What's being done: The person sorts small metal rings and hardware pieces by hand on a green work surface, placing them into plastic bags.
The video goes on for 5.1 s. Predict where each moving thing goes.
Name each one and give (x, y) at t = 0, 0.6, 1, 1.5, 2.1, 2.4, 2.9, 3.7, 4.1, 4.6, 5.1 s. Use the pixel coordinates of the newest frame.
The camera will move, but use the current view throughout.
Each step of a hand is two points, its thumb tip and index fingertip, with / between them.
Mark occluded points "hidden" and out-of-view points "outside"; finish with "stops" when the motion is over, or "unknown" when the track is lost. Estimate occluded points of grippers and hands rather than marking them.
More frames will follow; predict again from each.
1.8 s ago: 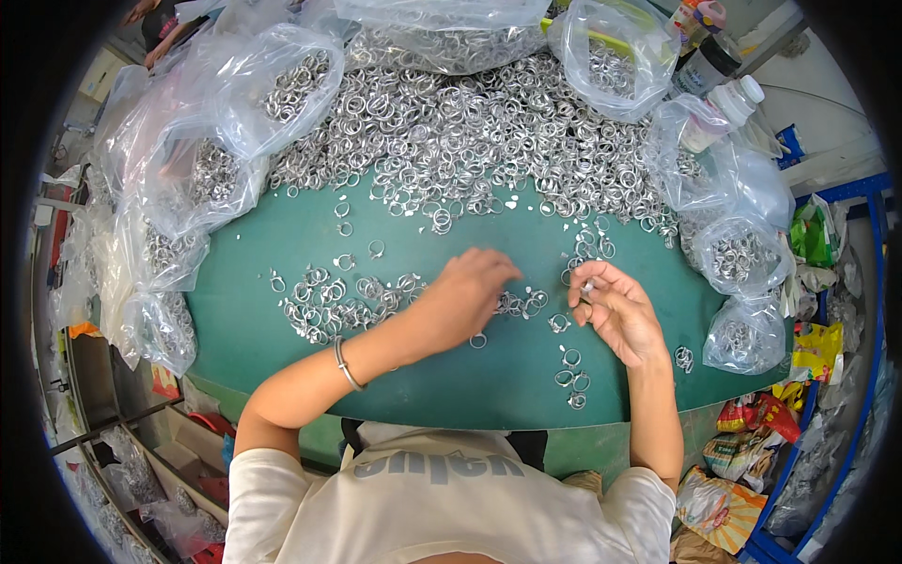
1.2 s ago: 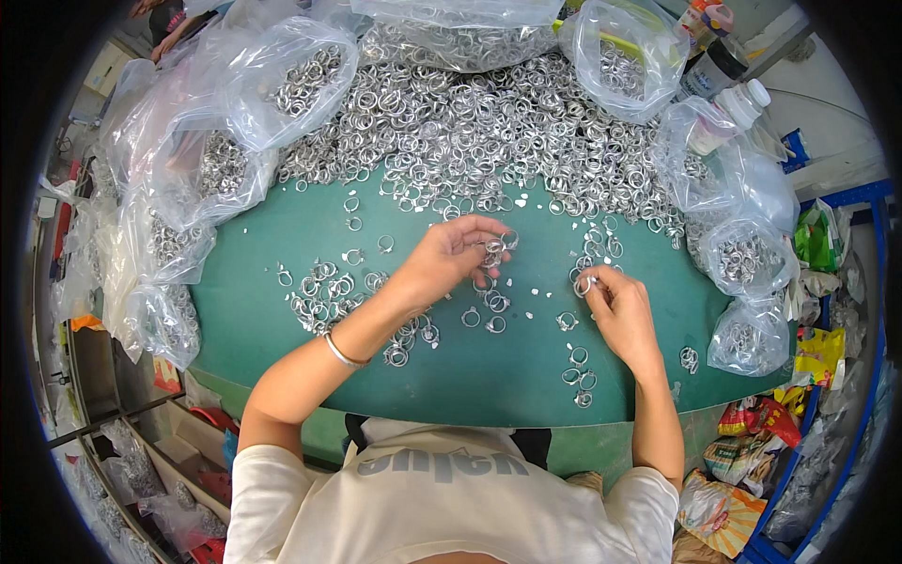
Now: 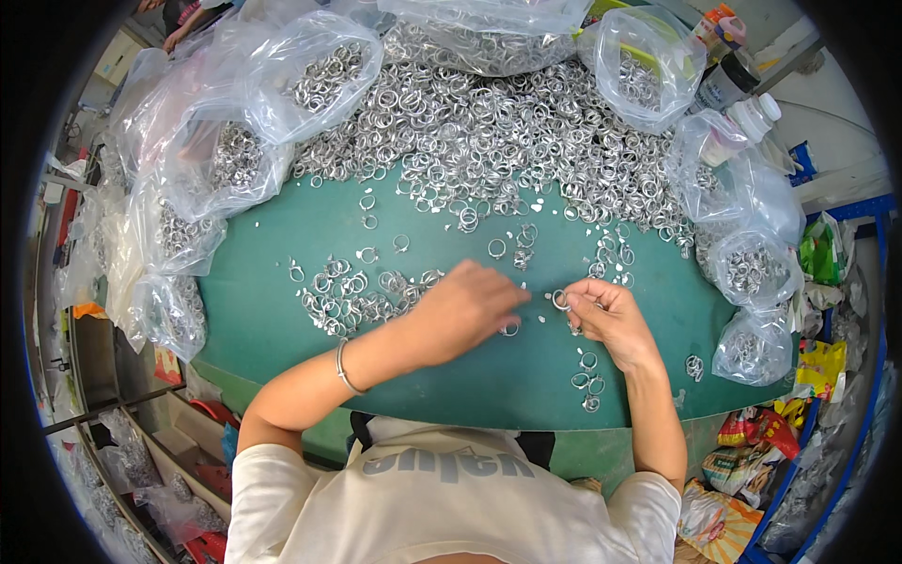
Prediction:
tangled silver rings: (523, 250) (523, 250) (523, 250) (523, 250) (530, 250) (531, 248) (550, 266) (559, 281) (523, 274) outside hidden
left hand: (507, 316)/(523, 297) (514, 316)/(536, 322) (498, 299)/(515, 295) (513, 304)/(528, 284) (511, 265)/(520, 246) (521, 253)/(523, 243) (528, 278)/(529, 277) (513, 301)/(525, 282) (511, 271)/(510, 271) outside outside
right hand: (568, 295)/(559, 302) (553, 320)/(552, 312) (592, 284)/(608, 272) (578, 288)/(590, 276) (542, 262)/(548, 252) (546, 259)/(549, 251) (566, 285)/(562, 278) (565, 291)/(559, 290) (555, 292)/(544, 278) (572, 298)/(562, 291) (595, 297)/(587, 278)

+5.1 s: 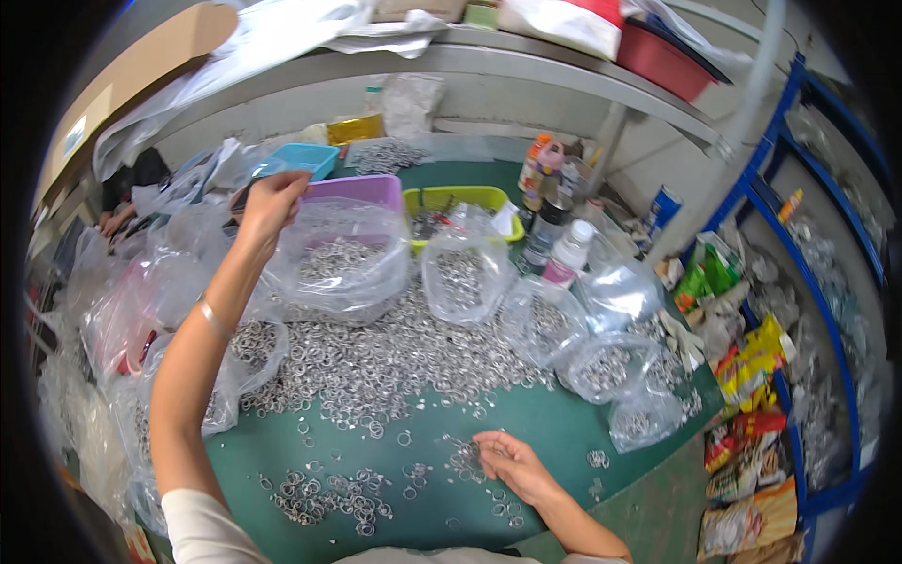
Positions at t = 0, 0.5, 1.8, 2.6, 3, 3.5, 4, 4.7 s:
small bunch of silver rings: hidden hidden hidden (426, 494) (424, 497) hidden hidden (389, 498)
small silver ring: hidden hidden hidden (473, 463) (477, 464) (434, 485) hidden hidden
left hand: (306, 182)/(312, 179) (414, 475)/(415, 462) (334, 177)/(330, 169) (419, 466)/(446, 469) (418, 466)/(441, 474) (424, 489)/(431, 496) (290, 386)/(309, 377) (360, 459)/(398, 451)
right hand: (482, 451)/(472, 441) (490, 454)/(495, 444) (480, 446)/(481, 442) (474, 472)/(460, 449) (472, 472)/(463, 452) (437, 495)/(420, 473) (437, 502)/(422, 486) (404, 490)/(392, 476)

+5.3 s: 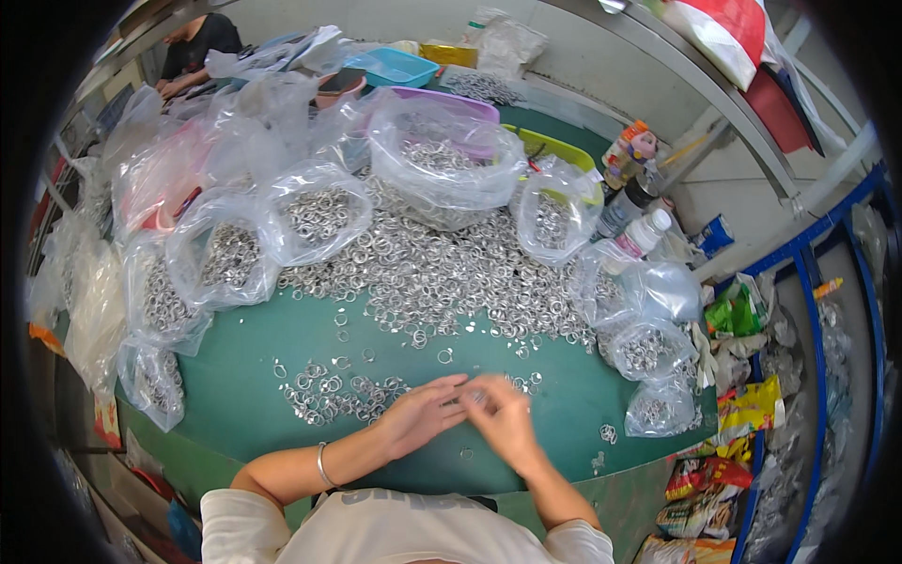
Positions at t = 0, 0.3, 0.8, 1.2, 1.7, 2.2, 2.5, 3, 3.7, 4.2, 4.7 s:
interlocked silver rings: hidden hidden (488, 396) (485, 393) (490, 391) (493, 407) (496, 408) (489, 420) (493, 414) stops
left hand: (449, 384)/(469, 378) (430, 393)/(442, 377) (475, 403)/(489, 382) (477, 405)/(487, 384) (481, 400)/(490, 383) (480, 411)/(495, 382) (487, 415)/(503, 384) (482, 417)/(499, 393) (490, 410)/(495, 403) (488, 405)/(494, 397) (487, 410)/(489, 403)
right hand: (472, 394)/(476, 382) (601, 314)/(615, 301) (509, 384)/(513, 374) (501, 403)/(505, 390) (519, 399)/(517, 397) (505, 415)/(508, 401) (498, 418)/(498, 409) (498, 420)/(496, 410) (498, 420)/(499, 411) (503, 418)/(508, 410) (506, 421)/(507, 412)

